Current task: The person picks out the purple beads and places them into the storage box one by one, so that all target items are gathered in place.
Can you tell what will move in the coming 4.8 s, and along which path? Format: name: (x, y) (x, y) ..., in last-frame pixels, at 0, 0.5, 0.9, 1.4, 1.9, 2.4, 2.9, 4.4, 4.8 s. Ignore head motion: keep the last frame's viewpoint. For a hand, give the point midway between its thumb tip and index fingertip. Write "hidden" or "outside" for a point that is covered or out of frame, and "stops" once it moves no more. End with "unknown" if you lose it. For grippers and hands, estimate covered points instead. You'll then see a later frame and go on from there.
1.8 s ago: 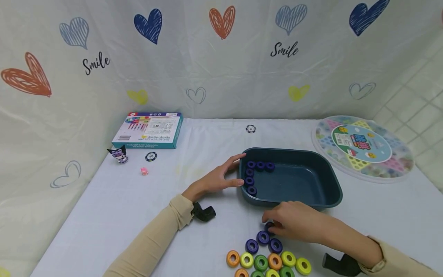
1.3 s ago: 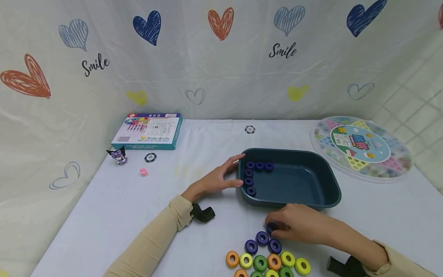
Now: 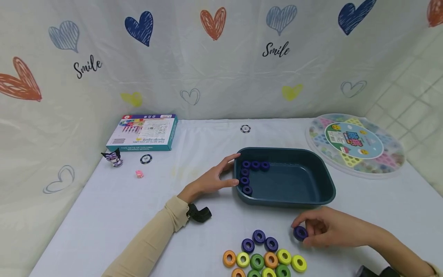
purple ring bead: (300, 232) (298, 206) (288, 183) (279, 163) (275, 161) (275, 165) stops
right hand: (307, 235) (304, 210) (295, 186) (284, 166) (279, 163) (280, 167) (279, 167) (275, 243) (275, 243)

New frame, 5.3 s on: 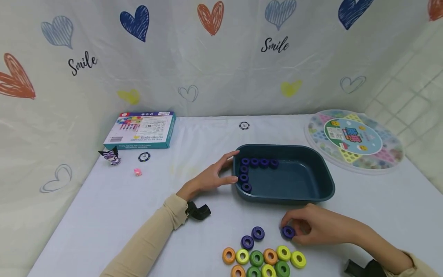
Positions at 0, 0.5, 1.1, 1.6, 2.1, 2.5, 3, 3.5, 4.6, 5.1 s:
purple ring bead: (288, 232) (289, 232) (297, 223) (293, 191) (282, 173) (275, 163) (267, 166) (259, 170) stops
right hand: (293, 237) (296, 236) (305, 226) (302, 195) (289, 175) (282, 167) (272, 170) (265, 174) (264, 174) (263, 197)

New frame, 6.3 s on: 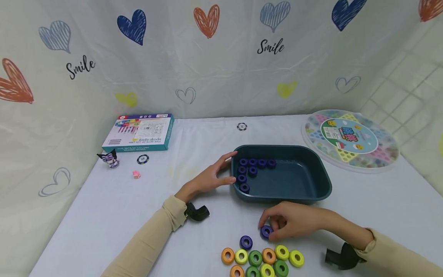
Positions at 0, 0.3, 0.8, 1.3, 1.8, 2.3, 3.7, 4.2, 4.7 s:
purple ring bead: (267, 232) (274, 232) (277, 232) (282, 202) (277, 178) (269, 165) (263, 172) stops
right hand: (272, 235) (280, 235) (284, 237) (290, 206) (284, 181) (275, 167) (271, 174) (271, 171) (263, 192)

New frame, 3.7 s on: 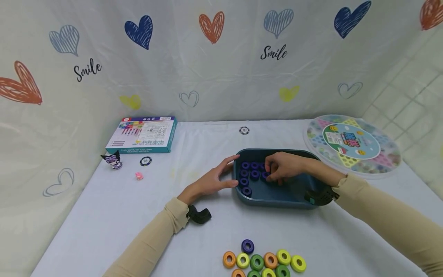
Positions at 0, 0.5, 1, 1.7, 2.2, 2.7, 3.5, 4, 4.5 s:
purple ring bead: (248, 246) (248, 246) (248, 246) (248, 246) (247, 246) (256, 239) (265, 238) (265, 238) (271, 227)
right hand: (274, 177) (274, 174) (266, 195) (253, 244) (252, 250) (260, 244) (271, 242) (272, 244) (279, 231)

